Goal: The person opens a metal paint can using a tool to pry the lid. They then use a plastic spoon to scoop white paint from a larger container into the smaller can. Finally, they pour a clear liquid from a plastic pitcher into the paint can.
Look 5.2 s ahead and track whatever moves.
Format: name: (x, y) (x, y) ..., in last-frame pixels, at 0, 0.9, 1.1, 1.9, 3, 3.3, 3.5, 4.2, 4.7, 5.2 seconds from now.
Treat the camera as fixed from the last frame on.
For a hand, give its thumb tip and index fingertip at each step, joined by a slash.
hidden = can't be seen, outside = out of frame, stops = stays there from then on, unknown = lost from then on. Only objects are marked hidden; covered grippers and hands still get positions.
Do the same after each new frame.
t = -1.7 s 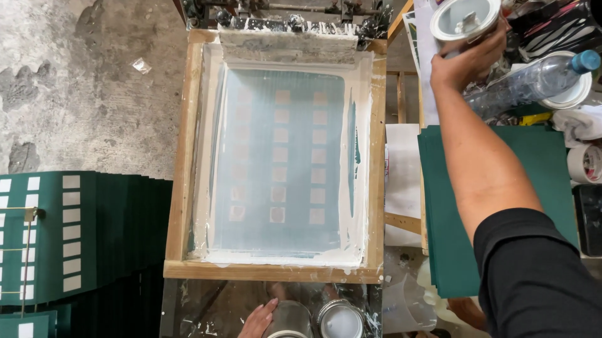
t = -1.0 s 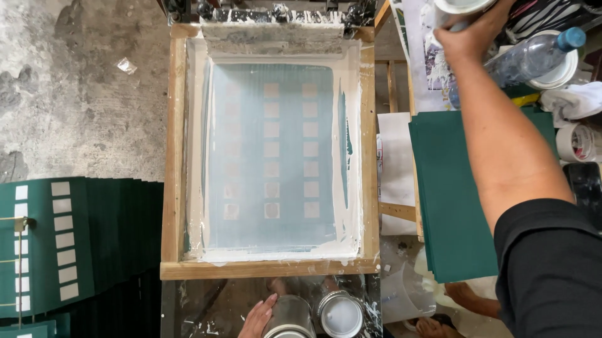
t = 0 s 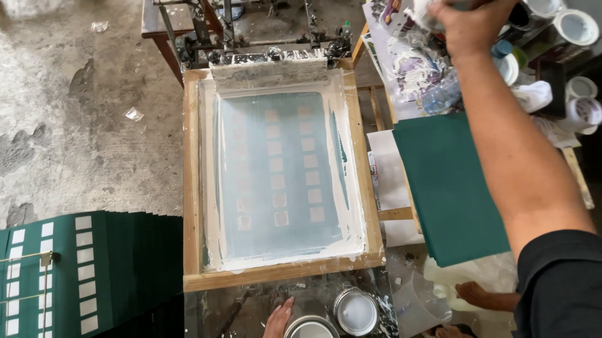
paint can with red and white label: (453, 68) outside outside outside outside outside outside outside outside outside
left hand: (293, 326)/(287, 305) outside outside outside/(298, 295) outside outside outside (394, 248)/(393, 246) (419, 289)/(421, 280) outside/(288, 296)

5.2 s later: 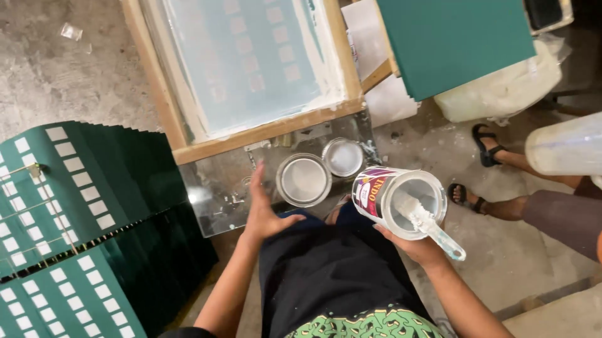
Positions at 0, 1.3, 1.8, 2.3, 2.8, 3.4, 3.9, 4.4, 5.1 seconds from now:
paint can with red and white label: (400, 200) (292, 162) stops
paint-crusted plastic spatula: (431, 226) (327, 185) (310, 160) (326, 169) (363, 162) (360, 160) (346, 163) (343, 165) (340, 166)
silver metal can of white paint: (304, 179) (247, 192) (255, 183) (262, 174) (269, 164) (247, 165) (240, 163) stops
left hand: (301, 217)/(259, 166) (275, 214)/(214, 170) unknown
right hand: (379, 229)/(385, 207) (323, 208)/(350, 165) (306, 173)/(315, 166) (323, 182)/(326, 169) (390, 169)/(389, 159) (394, 164)/(391, 156) (370, 172)/(370, 160) (369, 174)/(369, 164) (367, 176)/(367, 166)

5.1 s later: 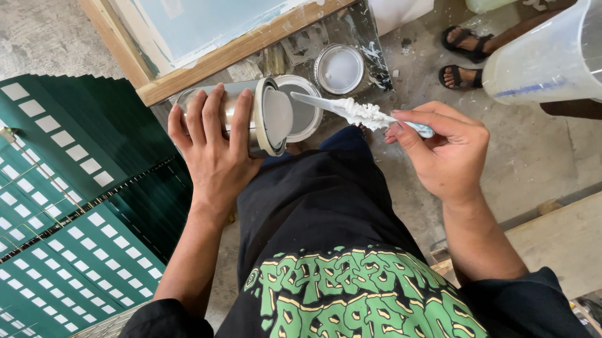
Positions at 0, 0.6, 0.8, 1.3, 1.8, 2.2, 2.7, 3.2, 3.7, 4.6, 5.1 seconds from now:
paint-crusted plastic spatula: (362, 113) (363, 107) (361, 108) (355, 104) (353, 102) (351, 92) (350, 93) (352, 88) (343, 77) (353, 86) (361, 94)
silver metal can of white paint: (237, 116) (234, 117) (234, 118) (231, 115) (226, 111) (226, 111) (229, 111) (231, 112) (232, 110) (230, 111) (233, 104)
left hand: (259, 139)/(245, 94) (260, 135)/(246, 92) (273, 138)/(244, 90) (253, 138)/(242, 84) (250, 139)/(243, 82) (249, 128)/(243, 82) (246, 133)/(242, 81) (256, 131)/(242, 84) (265, 137)/(235, 86) (261, 126)/(237, 85) (250, 122)/(252, 84)
right hand: (397, 124)/(396, 110) (401, 120)/(401, 108) (399, 119)/(398, 106) (395, 113)/(393, 100) (396, 109)/(395, 98) (395, 95)/(391, 89) (393, 94)/(389, 88) (399, 87)/(397, 80) (390, 77)/(384, 62) (402, 105)/(390, 77) (410, 105)/(399, 87)

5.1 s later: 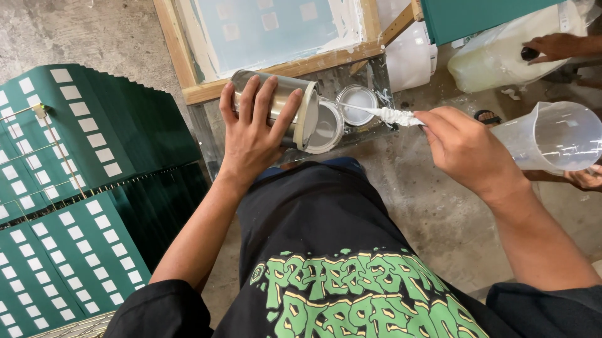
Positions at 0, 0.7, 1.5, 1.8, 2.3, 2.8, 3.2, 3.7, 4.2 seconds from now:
paint-crusted plastic spatula: (388, 115) (387, 115) (390, 112) (390, 117) (388, 126) (389, 126) (366, 126) (339, 120) (358, 107)
silver metal can of white paint: (275, 106) (278, 108) (280, 112) (280, 110) (281, 107) (281, 105) (282, 106) (279, 104) (249, 123)
left hand: (283, 126)/(298, 90) (285, 125)/(300, 93) (294, 133)/(292, 92) (297, 134)/(287, 91) (301, 131)/(287, 90) (301, 129)/(284, 88) (304, 128)/(281, 88) (297, 129)/(253, 89) (282, 151)/(219, 122)
right hand: (427, 130)/(421, 114) (427, 127)/(420, 112) (434, 123)/(425, 110) (436, 123)/(425, 110) (437, 133)/(422, 119) (435, 134)/(422, 121) (393, 137)/(390, 125) (341, 128)/(342, 120) (382, 162)/(388, 126)

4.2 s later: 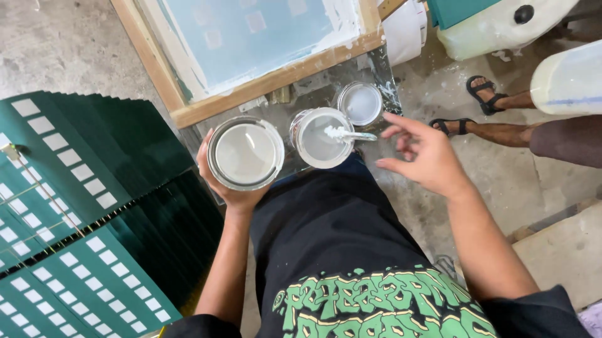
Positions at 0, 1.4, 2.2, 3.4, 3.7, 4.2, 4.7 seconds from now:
silver metal can of white paint: (245, 154) (261, 124) (244, 135) (227, 123) stops
clear plastic pitcher: (569, 81) (569, 81) (569, 81) (578, 96) (587, 102) (565, 109) (483, 87)
left hand: (278, 159)/(209, 144) (287, 134)/(210, 123) (273, 143)/(207, 138) (522, 133)/(474, 96) (508, 119)/(487, 100) (478, 131)/(466, 110) (408, 124)/(390, 100)
right hand: (381, 157)/(384, 120) (346, 183)/(333, 160) (381, 168)/(381, 144) (548, 128)/(547, 111) (543, 126)/(539, 109) (526, 122)/(518, 106) (461, 106)/(463, 94)

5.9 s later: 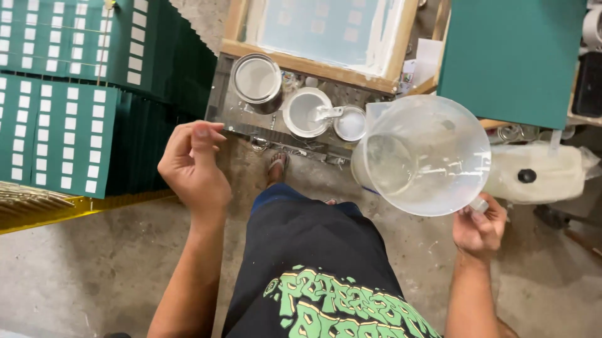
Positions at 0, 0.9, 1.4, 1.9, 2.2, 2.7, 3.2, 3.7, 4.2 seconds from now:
clear plastic pitcher: (421, 156) (432, 239) (381, 189) (373, 168) (373, 164) (349, 152) stops
left hand: (206, 123)/(220, 130) (358, 147)/(378, 136) (319, 112)/(319, 96) (245, 150)/(222, 138) (210, 112)/(172, 97) (227, 136)/(225, 140) (212, 136)/(212, 138) (212, 150)/(200, 146) (212, 157)/(207, 154)
right hand: (471, 211)/(468, 203) outside/(492, 335) (455, 256)/(461, 261) (443, 217)/(452, 225) (446, 207)/(454, 216) (416, 189)/(431, 191) (414, 188)/(431, 189) (411, 187)/(429, 186) (412, 187)/(430, 183)

